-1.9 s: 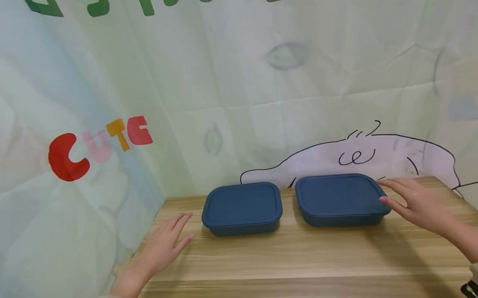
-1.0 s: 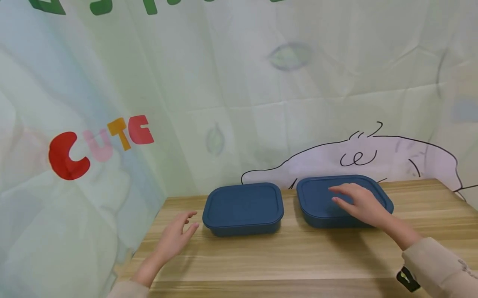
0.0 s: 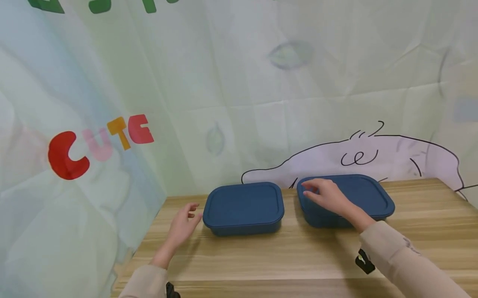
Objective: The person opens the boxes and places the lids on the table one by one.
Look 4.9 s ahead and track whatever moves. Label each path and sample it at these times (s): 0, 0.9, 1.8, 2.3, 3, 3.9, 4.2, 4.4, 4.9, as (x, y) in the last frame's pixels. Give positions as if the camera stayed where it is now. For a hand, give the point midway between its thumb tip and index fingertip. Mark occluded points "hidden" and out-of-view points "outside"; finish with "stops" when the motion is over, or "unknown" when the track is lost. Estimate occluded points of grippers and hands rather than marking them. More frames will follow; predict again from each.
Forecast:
blue rectangular lid: (243, 205) (243, 205) (244, 205) (244, 205) (244, 205) (243, 209) (243, 211) (243, 213) (243, 218)
blue plastic box base: (245, 228) (245, 228) (245, 229) (245, 229) (245, 229) (244, 233) (243, 237) (244, 239) (243, 244)
right hand: (293, 189) (273, 192) (269, 191) (267, 191) (268, 191) (268, 196) (267, 199) (268, 201) (268, 203)

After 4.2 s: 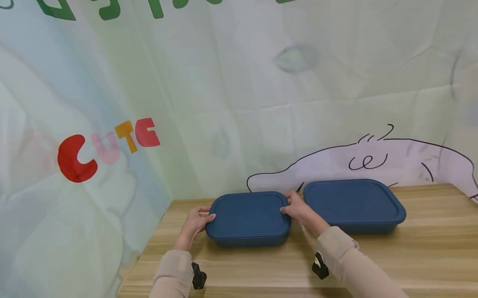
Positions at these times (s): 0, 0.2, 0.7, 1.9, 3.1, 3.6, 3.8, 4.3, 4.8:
blue rectangular lid: (248, 215) (248, 217) (248, 222) (249, 231) (249, 244) (249, 248) (249, 249) (249, 253) (248, 258)
blue plastic box base: (249, 242) (249, 243) (249, 249) (249, 261) (249, 276) (249, 281) (249, 283) (248, 289) hidden
left hand: (205, 211) (205, 213) (204, 217) (203, 227) (202, 237) (201, 241) (201, 242) (199, 245) (198, 250)
right hand: (273, 203) (274, 205) (274, 207) (275, 215) (279, 226) (280, 230) (280, 232) (280, 235) (281, 240)

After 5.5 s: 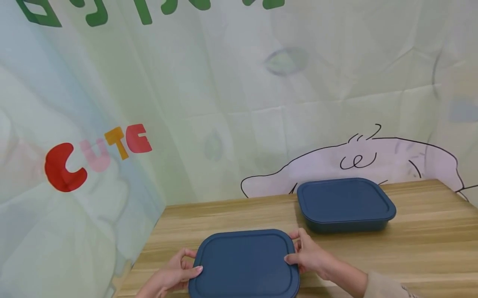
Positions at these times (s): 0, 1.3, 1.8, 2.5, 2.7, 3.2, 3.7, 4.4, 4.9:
blue rectangular lid: (245, 266) (244, 276) (244, 279) stops
left hand: (193, 261) (191, 272) (189, 275) (190, 274) (188, 269) stops
right hand: (277, 247) (279, 258) (279, 262) stops

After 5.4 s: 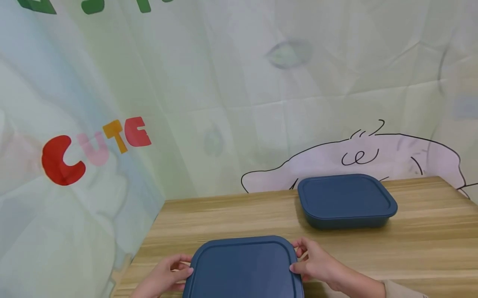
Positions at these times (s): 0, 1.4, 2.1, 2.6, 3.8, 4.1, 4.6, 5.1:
blue rectangular lid: (243, 275) (243, 274) (244, 274) (243, 270) (243, 257) (243, 254) (243, 251) (244, 247)
left hand: (187, 265) (183, 268) (184, 267) (184, 262) (183, 254) (184, 253) (185, 250) (185, 248)
right hand: (280, 256) (280, 255) (280, 254) (281, 248) (278, 232) (279, 229) (279, 225) (278, 222)

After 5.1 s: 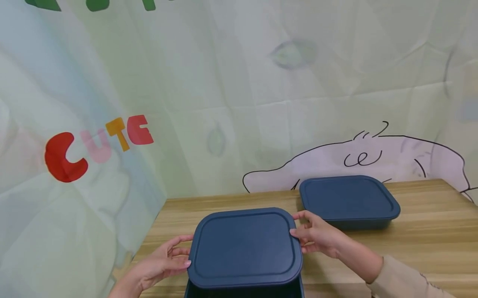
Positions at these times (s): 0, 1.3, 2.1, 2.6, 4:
blue rectangular lid: (245, 247) (244, 241) (244, 237) (245, 234) (245, 227)
left hand: (187, 246) (187, 244) (188, 241) (189, 240) (191, 231)
right hand: (280, 222) (280, 220) (280, 218) (281, 217) (278, 210)

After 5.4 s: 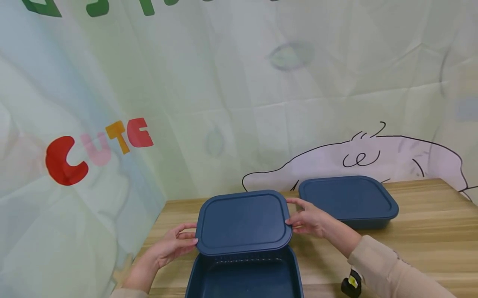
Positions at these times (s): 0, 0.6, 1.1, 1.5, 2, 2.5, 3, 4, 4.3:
blue rectangular lid: (244, 222) (242, 219) (242, 215) (241, 214) (240, 213) (241, 216) (241, 220) (242, 224) (243, 224)
right hand: (276, 210) (274, 206) (272, 204) (271, 203) (270, 204) (269, 208) (268, 214) (271, 219) (271, 218)

